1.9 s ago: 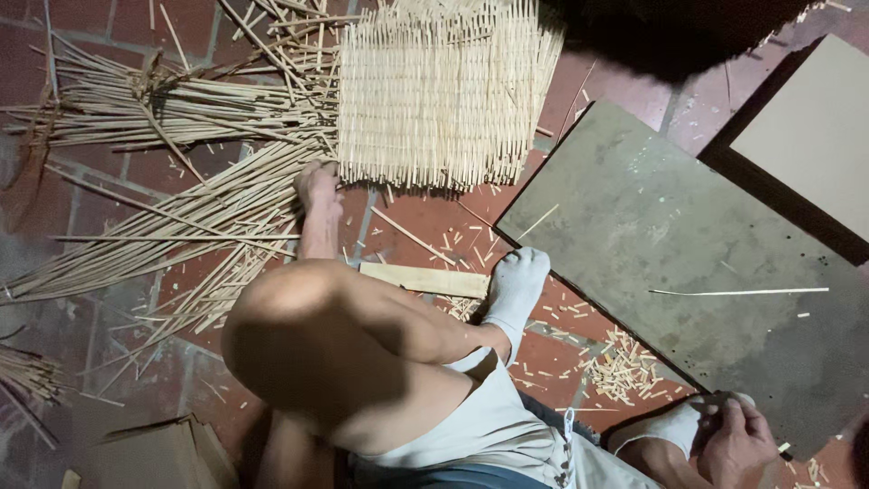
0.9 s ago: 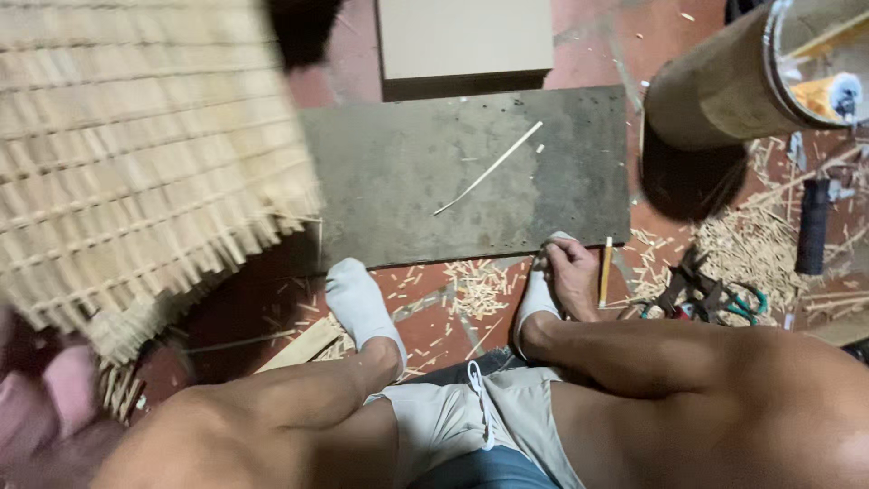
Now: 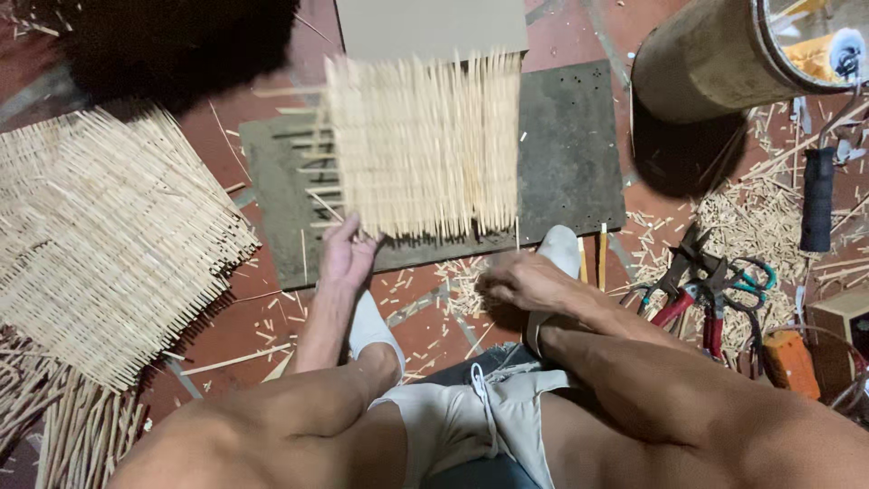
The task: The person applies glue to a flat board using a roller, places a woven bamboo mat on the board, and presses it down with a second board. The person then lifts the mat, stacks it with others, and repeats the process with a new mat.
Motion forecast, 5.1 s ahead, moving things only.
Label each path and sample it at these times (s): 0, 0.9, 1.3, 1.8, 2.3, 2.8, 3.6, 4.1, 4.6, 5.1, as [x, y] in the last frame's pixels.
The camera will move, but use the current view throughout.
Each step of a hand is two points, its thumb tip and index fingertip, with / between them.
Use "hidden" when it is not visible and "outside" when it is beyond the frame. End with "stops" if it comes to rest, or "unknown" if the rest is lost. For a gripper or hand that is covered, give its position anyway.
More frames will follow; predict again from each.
small woven bamboo mat: [426, 147] [433, 174] stops
left hand: [352, 212]/[356, 204] [315, 302]/[319, 304] [389, 231]/[384, 216] [474, 200]/[471, 149] [476, 202]/[468, 155] [475, 199]/[469, 145] [478, 195]/[470, 141] [369, 204]/[343, 168] [380, 229]/[359, 190] [378, 238]/[359, 201]
right hand: [502, 279]/[486, 258] [532, 206]/[536, 189] [528, 118]/[528, 105] [489, 78]/[497, 80] [454, 101]/[456, 92] [458, 97]/[454, 82] [470, 92]/[464, 63] [537, 191]/[541, 176] [523, 200]/[527, 189] [528, 179]/[533, 156]

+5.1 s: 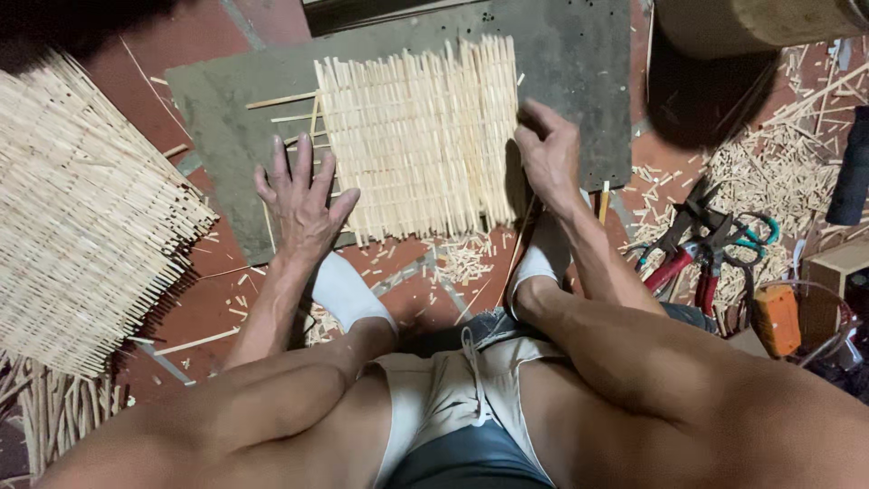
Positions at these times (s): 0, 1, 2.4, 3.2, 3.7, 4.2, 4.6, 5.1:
flat pale wooden slat: [205, 381] [205, 381] [205, 381] [256, 344] [394, 189] [433, 159] [425, 157] [424, 152]
left hand: [357, 198]/[331, 157] [455, 199]/[479, 178] [288, 224]/[270, 200] [236, 400]/[203, 388] [382, 205]/[370, 165] [424, 188]/[419, 143] [426, 184]/[419, 142] [429, 175]/[421, 128]
right hand: [525, 127]/[530, 97] [490, 240]/[487, 220] [511, 171]/[522, 137] [532, 194]/[532, 176] [531, 196]/[531, 179] [528, 202]/[528, 185] [529, 199]/[528, 185] [570, 191]/[573, 178]

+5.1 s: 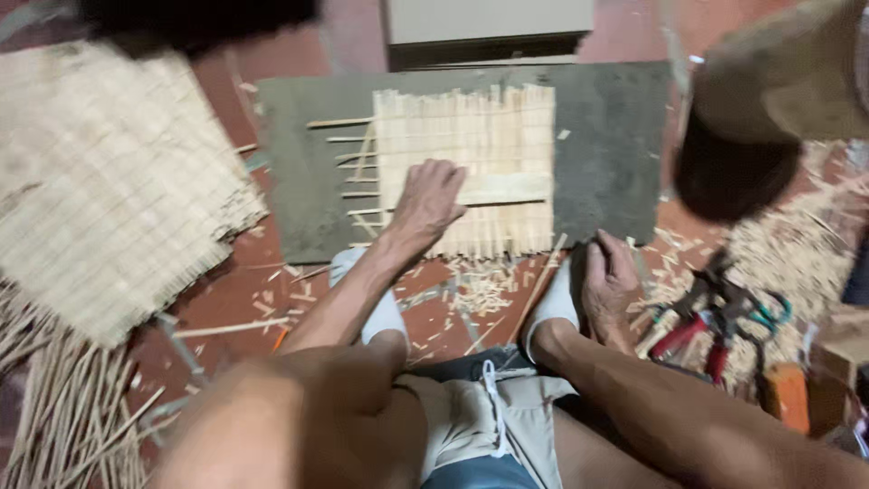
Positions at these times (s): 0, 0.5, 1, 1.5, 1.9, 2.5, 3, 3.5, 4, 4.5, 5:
yellow pencil with white end: [629, 250] [625, 264] [634, 258] [590, 101] [587, 110] [547, 106] [534, 110] [494, 109] [501, 102] [459, 106] [449, 109]
left hand: [464, 213]/[465, 169] [448, 209]/[462, 182] [450, 210]/[465, 187] [449, 215]/[465, 186] [455, 216]/[465, 188] [451, 207]/[468, 184] [453, 210]/[468, 185] [447, 206]/[469, 182] [445, 204]/[471, 177] [452, 203]/[471, 183] [456, 203]/[472, 185]
right hand: [595, 247]/[599, 236] [614, 279]/[623, 264] [616, 263]/[631, 235] [579, 85]/[569, 92] [563, 98]/[558, 105] [530, 93]/[524, 98] [515, 100]/[511, 105] [483, 97]/[479, 103] [487, 92]/[484, 97] [459, 95]/[455, 101] [449, 100]/[449, 104]

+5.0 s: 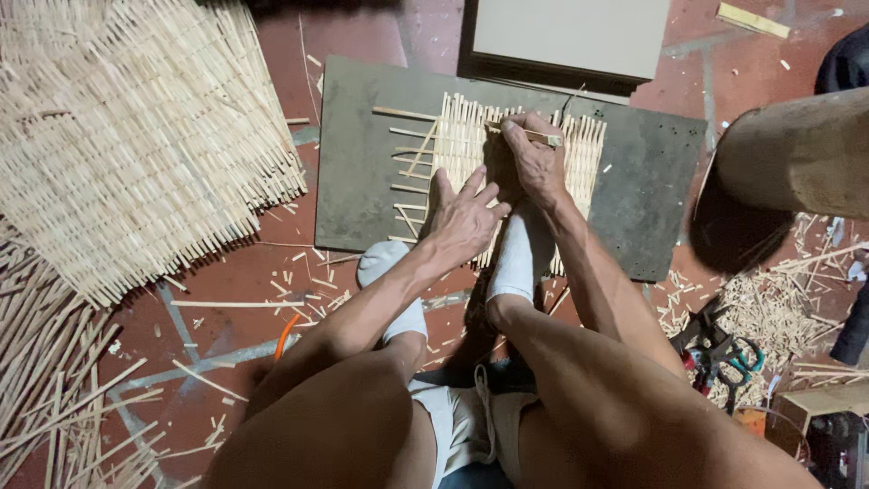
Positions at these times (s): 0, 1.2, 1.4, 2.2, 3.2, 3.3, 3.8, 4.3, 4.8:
yellow pencil with white end: [523, 134] [548, 122] [536, 138] [529, 139] [588, 154] [581, 157] [566, 153] [572, 150] [576, 147]
left hand: [488, 220]/[505, 206] [491, 218]/[506, 207] [486, 226]/[507, 207] [476, 224]/[504, 206] [468, 229]/[504, 208] stops
right hand: [508, 124]/[504, 127] [524, 111]/[517, 114] [526, 123]/[519, 128] [515, 129]/[509, 133] [572, 139]/[562, 145] [568, 140]/[557, 144] [549, 143]/[543, 146] [558, 140]/[548, 145] [563, 134]/[557, 137]

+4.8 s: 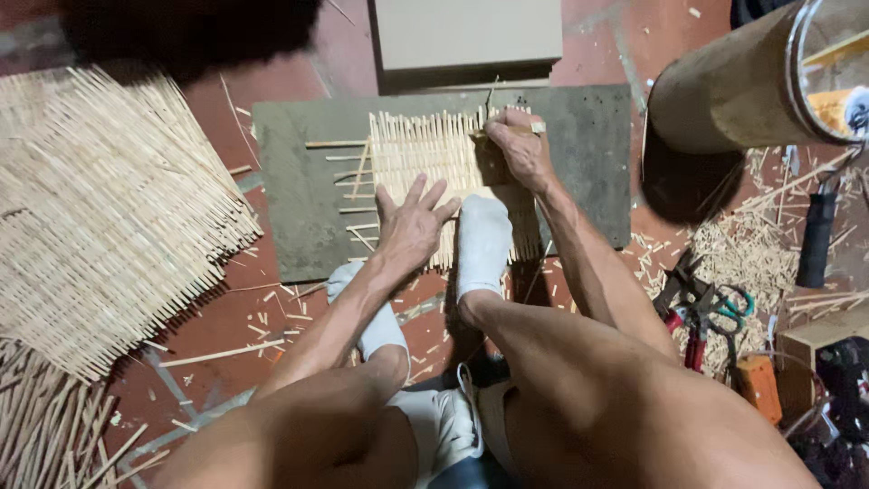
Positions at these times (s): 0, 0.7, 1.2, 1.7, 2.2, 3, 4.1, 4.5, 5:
yellow pencil with white end: [509, 130] [589, 246] [574, 243] [601, 224] [556, 246] [513, 239] [486, 243] [490, 238] [457, 242]
left hand: [426, 225]/[455, 200] [438, 225]/[455, 200] [435, 229]/[453, 200] [440, 238]/[449, 208] [434, 241]/[444, 208] [428, 234]/[445, 205] [439, 213]/[455, 207] stops
right hand: [493, 121]/[490, 125] [572, 236]/[569, 240] [548, 244]/[548, 247] [574, 223]/[572, 230] [534, 248]/[534, 251] [493, 242]/[495, 247] [470, 245]/[467, 251] [471, 240]/[470, 246] [438, 245]/[439, 251]

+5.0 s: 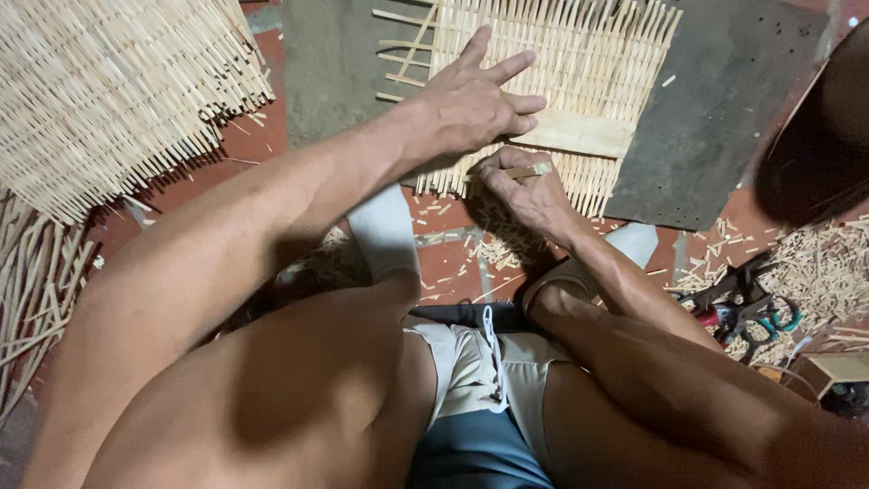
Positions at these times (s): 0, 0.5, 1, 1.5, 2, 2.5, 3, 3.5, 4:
yellow pencil with white end: [511, 173] [508, 175] [516, 169] [497, 168] [640, 178] [553, 196] [557, 198] [539, 193] [634, 197]
left hand: [508, 129]/[526, 132] [514, 130]/[531, 133] [516, 130]/[533, 132] [515, 148]/[532, 135] [484, 135]/[530, 140] [498, 143]/[519, 141] [490, 140]/[519, 141] [479, 135]/[516, 141] [483, 136]/[518, 128]
right hand: [488, 171]/[485, 177] [489, 173]/[486, 180] [487, 166]/[486, 175] [473, 167]/[477, 177] [600, 168]/[592, 172] [529, 194]/[526, 197] [532, 189]/[526, 193] [515, 183]/[510, 187] [598, 177]/[590, 183]

